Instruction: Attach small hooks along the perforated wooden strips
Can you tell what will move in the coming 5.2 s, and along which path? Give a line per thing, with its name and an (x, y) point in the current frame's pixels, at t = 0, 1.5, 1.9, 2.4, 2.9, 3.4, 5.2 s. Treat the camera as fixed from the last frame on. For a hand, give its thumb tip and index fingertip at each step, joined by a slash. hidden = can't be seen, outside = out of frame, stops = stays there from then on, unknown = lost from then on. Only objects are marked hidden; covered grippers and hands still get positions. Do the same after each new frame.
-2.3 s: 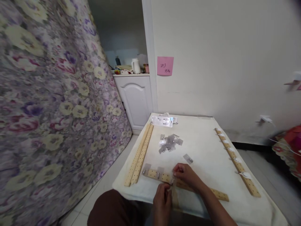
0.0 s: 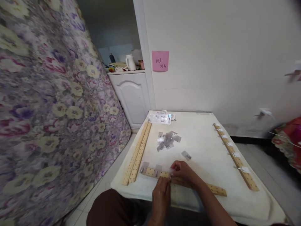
clear adhesive hook: (186, 155) (187, 154) (188, 166) (186, 186) (188, 192) (186, 179) (186, 179)
left hand: (170, 182)/(173, 184) (169, 185)/(170, 183) (184, 187)/(183, 181) (184, 187)/(185, 184) (188, 189)/(187, 188) (183, 192)/(184, 194) (184, 187)/(187, 184)
right hand: (173, 176)/(172, 170) (191, 158)/(191, 160) (189, 172)/(189, 174) (186, 194)/(189, 194) (188, 185)/(188, 184) (186, 176)/(185, 174) (188, 176)/(187, 175)

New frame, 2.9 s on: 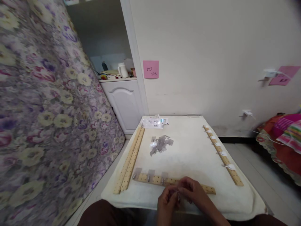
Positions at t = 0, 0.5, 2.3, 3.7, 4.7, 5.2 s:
clear adhesive hook: (178, 195) (177, 182) stops
left hand: (178, 191)/(178, 191) (174, 196)/(176, 198) (175, 190)/(179, 187) (175, 189)/(178, 189) (173, 189)/(178, 185) (173, 191)/(178, 189)
right hand: (179, 188)/(179, 187) (178, 179)/(177, 177) (180, 180)/(179, 179) (179, 182)/(178, 176) (174, 164)/(171, 163) (155, 157)/(152, 152)

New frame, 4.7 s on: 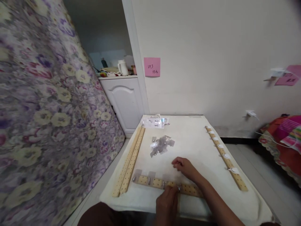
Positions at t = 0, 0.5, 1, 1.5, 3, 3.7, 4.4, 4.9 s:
clear adhesive hook: hidden (156, 157) (169, 162) (172, 177) (190, 193) (196, 189) stops
left hand: (175, 194)/(180, 190) (174, 195)/(179, 193) (175, 196)/(179, 193) (171, 181)/(176, 179) (191, 192)/(192, 196) (196, 212)/(203, 202) (198, 210)/(199, 196) (199, 207)/(201, 194)
right hand: (176, 166)/(173, 165) (156, 159)/(152, 154) (178, 165)/(172, 161) (183, 199)/(172, 194) (191, 188)/(195, 191) (199, 187)/(197, 185) stops

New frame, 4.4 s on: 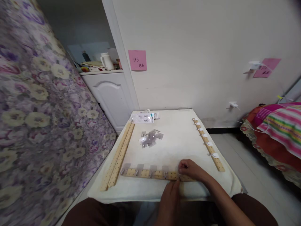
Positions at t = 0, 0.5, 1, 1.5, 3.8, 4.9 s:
right hand: (182, 172)/(181, 172) (182, 172)/(181, 172) (182, 172)/(181, 172) (182, 171)/(181, 171) (180, 174)/(181, 171) (153, 145)/(151, 147)

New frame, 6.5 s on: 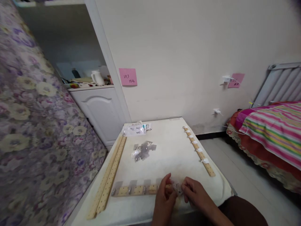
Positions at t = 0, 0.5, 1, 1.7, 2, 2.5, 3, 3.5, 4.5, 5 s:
clear adhesive hook: (179, 189) (186, 198) (190, 203) (195, 199) (191, 186) (189, 185) stops
left hand: (176, 191)/(170, 175) (179, 191)/(180, 189) (182, 200)/(183, 204) (197, 206)/(193, 210) (193, 207)/(194, 210) (188, 209)/(189, 196) (186, 208)/(188, 192) (185, 205)/(189, 192) (186, 203)/(189, 189) unknown
right hand: (181, 185)/(185, 193) (190, 198)/(195, 206) (194, 203)/(200, 208) (195, 191)/(196, 195) (189, 178)/(191, 183) (186, 177)/(187, 181) (186, 178)/(187, 181) (186, 178)/(186, 180) (188, 182)/(184, 178) (188, 183)/(184, 178)

